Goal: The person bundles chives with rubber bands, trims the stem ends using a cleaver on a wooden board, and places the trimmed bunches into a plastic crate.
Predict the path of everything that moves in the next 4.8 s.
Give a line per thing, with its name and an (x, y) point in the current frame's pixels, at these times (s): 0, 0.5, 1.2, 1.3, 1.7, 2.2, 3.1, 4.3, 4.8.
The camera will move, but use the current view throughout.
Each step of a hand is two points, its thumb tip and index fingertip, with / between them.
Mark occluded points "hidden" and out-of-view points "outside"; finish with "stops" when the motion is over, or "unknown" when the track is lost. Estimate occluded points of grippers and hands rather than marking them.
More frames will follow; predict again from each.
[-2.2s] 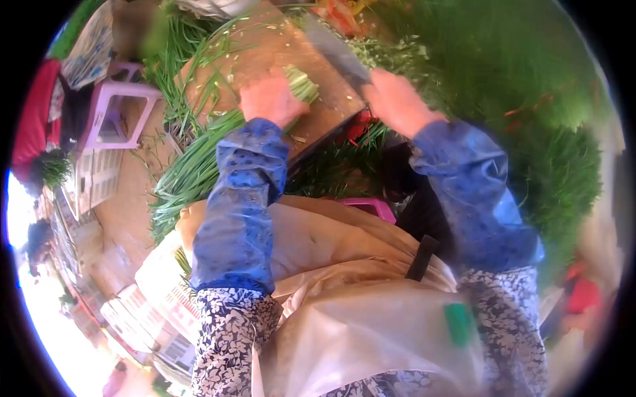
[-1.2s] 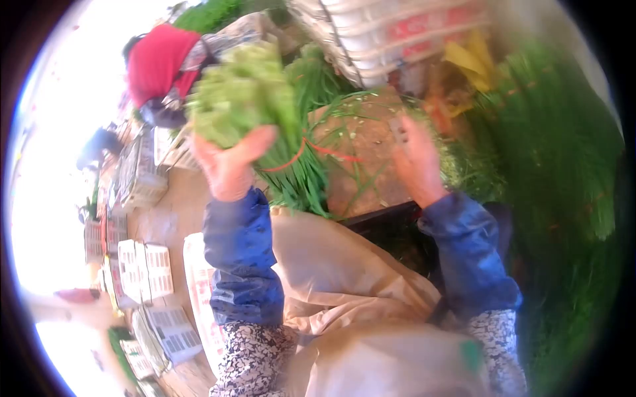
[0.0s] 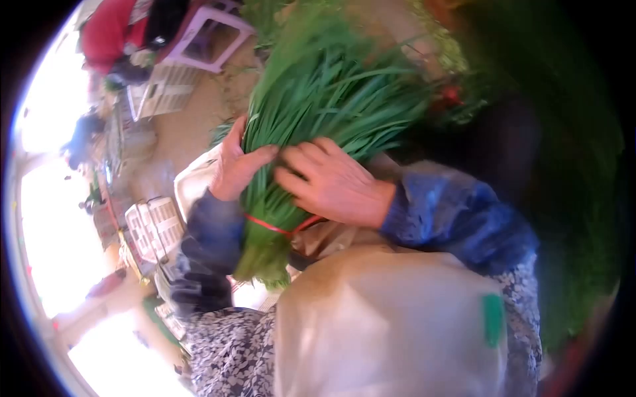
chive bunch tied with a red band: (303, 129) (306, 146) (281, 144) (277, 139) (280, 151) (263, 143) (267, 170) (286, 169) (323, 165)
left hand: (276, 150)/(267, 114) (275, 166)/(252, 125) (245, 188)/(213, 146) (247, 188)/(214, 145) (243, 189)/(211, 150) (246, 192)/(211, 149) (253, 186)/(214, 149) (280, 227)/(226, 176) (286, 236)/(253, 188)
right hand: (303, 200)/(288, 178) (317, 206)/(299, 186) (327, 222)/(306, 178) (318, 216)/(290, 171) (329, 216)/(303, 173) (309, 199)/(272, 158) (284, 157)/(268, 149) (289, 150)/(276, 137) (354, 142)/(339, 124)

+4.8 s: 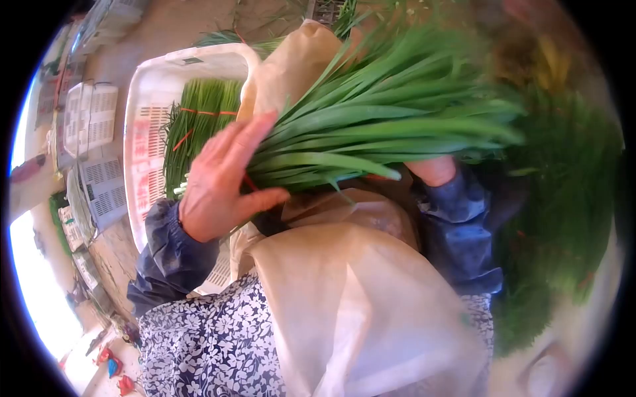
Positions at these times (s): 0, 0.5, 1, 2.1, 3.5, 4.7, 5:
chive bunch tied with a red band: (353, 134) (368, 138) (350, 166) (383, 183) (327, 164) (369, 150) (357, 151)
left hand: (274, 192)/(273, 116) (280, 175)/(281, 151) (272, 209)/(286, 178) (321, 165)/(323, 157) (265, 196)/(272, 114) (269, 197)/(303, 131) (276, 209)/(302, 134)
right hand: (381, 128)/(379, 103) (412, 120)/(407, 93) (380, 134)/(372, 113) (396, 98)/(403, 78) (335, 195)/(334, 186) (429, 150)/(412, 116) (411, 165)/(410, 150)

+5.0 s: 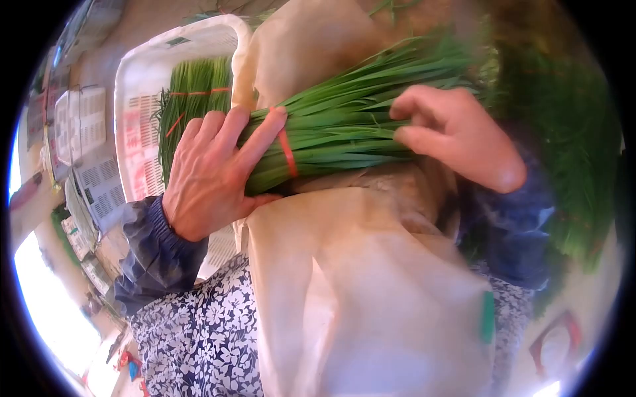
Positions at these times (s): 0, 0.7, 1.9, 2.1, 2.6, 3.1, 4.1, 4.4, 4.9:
chive bunch tied with a red band: (338, 124) (377, 71) (355, 74) (344, 88) (350, 96) (404, 79) (389, 52) (382, 50) (396, 35)
left hand: (261, 194)/(276, 112) (263, 175)/(266, 91) (307, 36)/outside (301, 34)/outside (326, 51)/outside (356, 105)/(357, 21) (361, 136)/(383, 62) (361, 139)/(384, 68) (356, 97)/(382, 46)
right hand: (399, 135)/(397, 119) (117, 171)/(147, 165) (358, 174)/(362, 120) (370, 171)/(370, 127) (380, 107)/(389, 87) (379, 109)/(387, 83) (414, 105)/(420, 68) (489, 68)/(499, 50) (490, 83)/(491, 67)

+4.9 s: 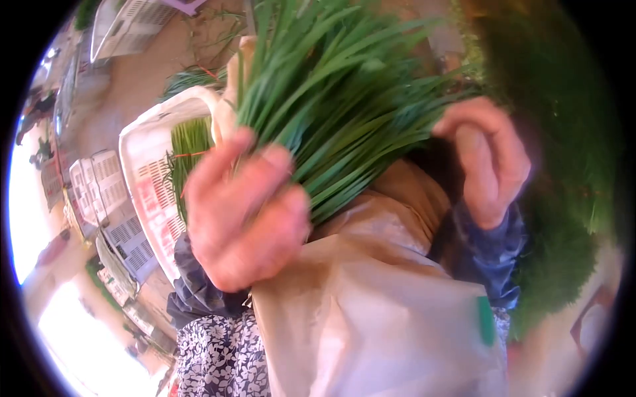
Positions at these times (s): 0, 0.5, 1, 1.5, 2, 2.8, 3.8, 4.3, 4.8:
chive bunch tied with a red band: (318, 129) (292, 152) (283, 167) (286, 165) (291, 155) (305, 172) (290, 168) (283, 169) (286, 171)
left hand: (298, 205)/(293, 169) (255, 158)/(217, 100) (271, 168)/(219, 102) (246, 163)/(211, 103) (252, 165)/(215, 102) (259, 219)/(239, 165) (257, 182)/(249, 151) (251, 179)/(247, 149) (252, 180)/(248, 149)
right hand: (446, 136)/(446, 113) (336, 204)/(329, 175) (312, 125)/(288, 109) (319, 125)/(309, 110) (316, 137)/(306, 119) (338, 134)/(321, 124) (318, 123)/(300, 99) (303, 138)/(290, 126) (309, 130)/(303, 120)

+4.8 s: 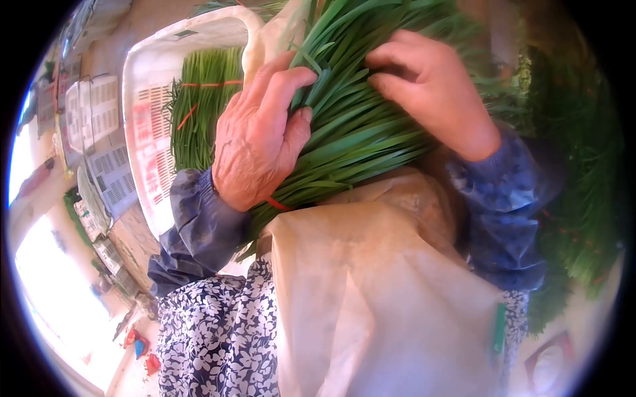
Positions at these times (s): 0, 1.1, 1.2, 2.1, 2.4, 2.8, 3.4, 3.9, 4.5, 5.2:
chive bunch tied with a red band: (343, 114) (330, 125) (327, 126) (344, 112) (351, 114) (377, 111) (352, 95) (349, 106) (378, 108) (404, 106)
left hand: (297, 113)/(309, 73) (293, 117)/(299, 75) (292, 117)/(299, 75) (306, 202)/(276, 99) (306, 202)/(278, 101) (335, 118)/(338, 29) (292, 83)/(255, 16) (306, 91)/(270, 9) (332, 114)/(298, 22) (330, 200)/(310, 86)
right hand: (383, 77)/(378, 66) (354, 106)/(355, 108) (343, 110)/(345, 112) (346, 130)/(352, 131) (450, 70)/(446, 63) (510, 130)/(502, 95) (380, 171)/(372, 139) (369, 100)/(374, 87) (429, 81)/(420, 71) (513, 115)/(516, 97)

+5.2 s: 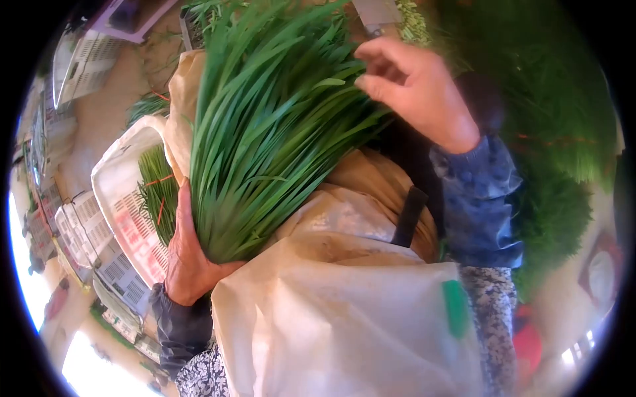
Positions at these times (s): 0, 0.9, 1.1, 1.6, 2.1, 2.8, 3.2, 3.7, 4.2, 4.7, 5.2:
chive bunch tied with a red band: (268, 144) (182, 175) (171, 168) (226, 116) hidden hidden outside outside outside (272, 0) outside
steel cleaver: (378, 14) (378, 14) (378, 14) (378, 14) (378, 14) outside outside outside (420, 10) outside outside
left hand: (246, 250)/(184, 179) (183, 252)/(180, 214) (180, 221)/(162, 156) (277, 232)/(237, 34) unknown
right hand: (365, 81)/(363, 58) (254, 194)/(187, 111) (268, 197)/(188, 128) (262, 301)/outside unknown

